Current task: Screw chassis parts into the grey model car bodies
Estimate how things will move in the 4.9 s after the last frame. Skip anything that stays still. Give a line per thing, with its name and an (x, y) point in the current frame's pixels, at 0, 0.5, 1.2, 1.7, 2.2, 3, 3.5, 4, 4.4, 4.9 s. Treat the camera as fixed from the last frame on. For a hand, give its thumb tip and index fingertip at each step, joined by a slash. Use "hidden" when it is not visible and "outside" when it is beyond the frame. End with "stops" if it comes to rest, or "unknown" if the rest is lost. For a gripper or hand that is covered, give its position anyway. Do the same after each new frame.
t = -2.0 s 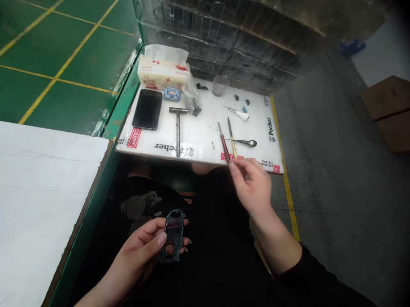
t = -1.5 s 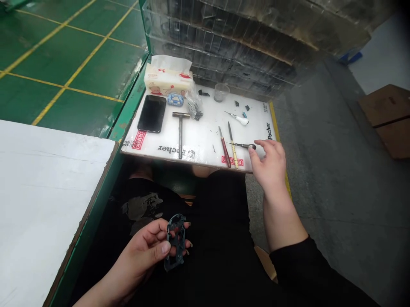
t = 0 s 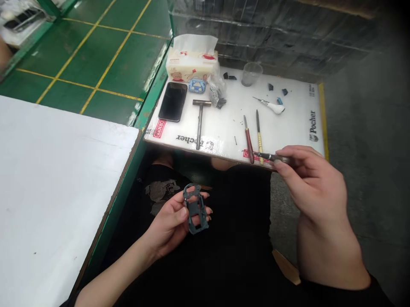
grey model car body: (195, 209) (214, 212) (212, 212) (210, 213) (200, 213) (212, 196) (210, 226) (214, 227) (213, 226) (208, 208)
silver metal-handled screwdriver: (271, 158) (247, 197) (237, 197) (235, 198) (254, 177) (287, 170) (248, 225) (245, 232) (239, 234) (234, 242)
left hand: (191, 209)/(199, 190) (208, 214)/(221, 190) (205, 214)/(221, 191) (202, 214)/(219, 191) (192, 215)/(211, 183) (213, 196)/(217, 177) (204, 223)/(220, 207) (208, 227)/(223, 206) (207, 225)/(223, 203) (206, 222)/(214, 197)
right hand: (275, 161)/(276, 153) (254, 204)/(256, 189) (247, 204)/(245, 189) (246, 205)/(244, 190) (259, 187)/(268, 173) (280, 180)/(292, 165) (237, 220)/(251, 200) (241, 227)/(248, 200) (240, 228)/(251, 210) (223, 242)/(224, 236)

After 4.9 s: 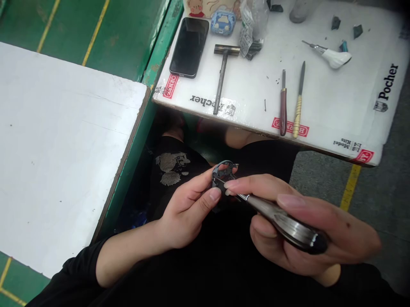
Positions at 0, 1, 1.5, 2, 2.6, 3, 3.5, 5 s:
grey model car body: (224, 177) (221, 177) (219, 183) (220, 184) (207, 191) (210, 184) (208, 192) (245, 89)
silver metal-handled screwdriver: (275, 216) (273, 223) (268, 194) (269, 172) (255, 166) (237, 185) (230, 190) (303, 181)
left hand: (220, 192)/(232, 165) (219, 192)/(229, 163) (214, 183)/(228, 160) (214, 188)/(225, 160) (217, 197)/(218, 159) (213, 190)/(212, 155) (212, 207)/(218, 167) (260, 166)/(261, 148)
right hand: (240, 214)/(247, 207) (231, 226)/(260, 218) (238, 195)/(269, 177) (266, 177)/(282, 163) (258, 161)/(260, 156) (216, 190)/(217, 179) (208, 200)/(219, 203) (269, 167)/(282, 164)

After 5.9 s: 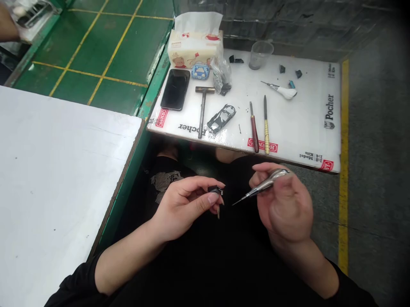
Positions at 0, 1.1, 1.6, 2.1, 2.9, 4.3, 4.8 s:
silver metal-handled screwdriver: (262, 186) (229, 207) hidden hidden hidden hidden (243, 206)
small dark model car part: (215, 190) (217, 200) (219, 212) (222, 216) (224, 221) (226, 220) (223, 185)
left hand: (220, 198)/(225, 187) (222, 207)/(223, 193) (230, 220)/(227, 208) (228, 228)/(230, 212) (229, 232)/(236, 218) (229, 226)/(235, 216) (229, 187)/(217, 181)
right hand: (281, 171)/(256, 168) (226, 211)/(217, 205) (224, 217)/(216, 217) (227, 221)/(215, 220) (224, 228)/(214, 219) (226, 226)/(213, 218) (223, 196)/(229, 193)

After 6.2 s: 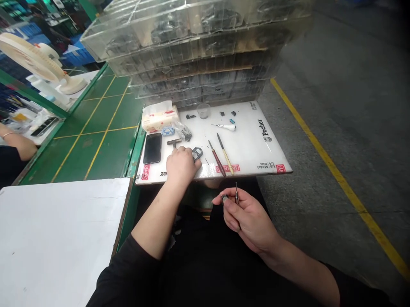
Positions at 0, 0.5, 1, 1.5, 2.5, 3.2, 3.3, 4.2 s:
grey model car body: (194, 156) (164, 213) (155, 233) (150, 235) (151, 237) (160, 242) (161, 244) (164, 256)
silver metal-handled screwdriver: (237, 198) (228, 208) (188, 227) (171, 240) (173, 236) (174, 228) (173, 230) (176, 227)
small dark model car part: (225, 199) (209, 211) (174, 230) (155, 239) hidden hidden hidden hidden
left hand: (197, 159)/(192, 157) (174, 208)/(173, 199) (147, 224)/(161, 215) (149, 243)/(149, 222) (155, 247)/(148, 226) (160, 247)/(163, 222) (160, 249)/(166, 223) (165, 252)/(176, 237)
right hand: (222, 198)/(219, 198) (207, 214)/(207, 211) (173, 233)/(172, 233) (160, 241)/(155, 241) (159, 243)/(160, 244) (153, 250)/(172, 242) (152, 252)/(171, 243) (159, 237)/(165, 236)

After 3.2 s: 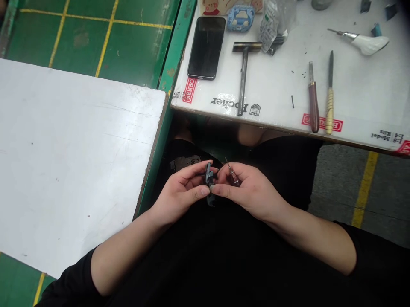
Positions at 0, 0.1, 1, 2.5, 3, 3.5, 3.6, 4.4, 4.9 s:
grey model car body: (210, 184) (211, 187) (217, 200) (239, 125) (231, 119) (225, 128) (229, 125) (255, 115) (254, 113)
silver metal-handled screwdriver: (233, 175) (232, 177) (240, 175) outside outside outside outside (307, 49) (305, 50)
left hand: (210, 190)/(211, 163) (212, 192)/(214, 165) (220, 198)/(224, 184) (235, 116)/(240, 109) (226, 105)/(228, 111) (217, 115)/(220, 119) (221, 112)/(224, 116) (255, 132)/(267, 91) (256, 130)/(265, 87)
right hand: (206, 192)/(222, 187) (207, 195)/(221, 188) (216, 180)/(216, 180) unknown

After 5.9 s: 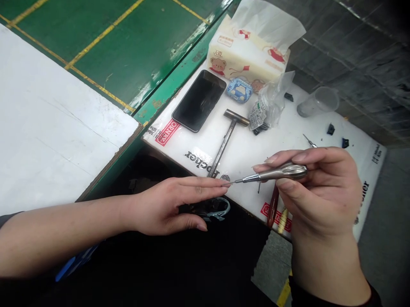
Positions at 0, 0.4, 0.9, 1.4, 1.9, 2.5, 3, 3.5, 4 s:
grey model car body: (210, 208) (210, 209) (210, 211) (206, 220) (205, 207) (209, 206) (208, 206) (207, 209) (148, 275)
silver metal-handled screwdriver: (270, 175) (269, 175) (266, 178) (287, 169) (274, 201) (259, 208) (257, 206) (253, 220) (175, 304)
left hand: (205, 231)/(239, 191) (206, 233)/(241, 192) (205, 234)/(239, 195) (205, 237)/(224, 207) (208, 199)/(221, 191) (211, 202)/(222, 189) (213, 201)/(224, 191) (213, 214)/(221, 191) (148, 290)/(162, 240)
right hand: (272, 183)/(299, 162) (269, 185)/(296, 164) (267, 188)/(292, 166) (287, 176)/(330, 156) (257, 218)/(308, 194) (244, 228)/(281, 206) (247, 223)/(278, 205) (237, 239)/(267, 239) outside

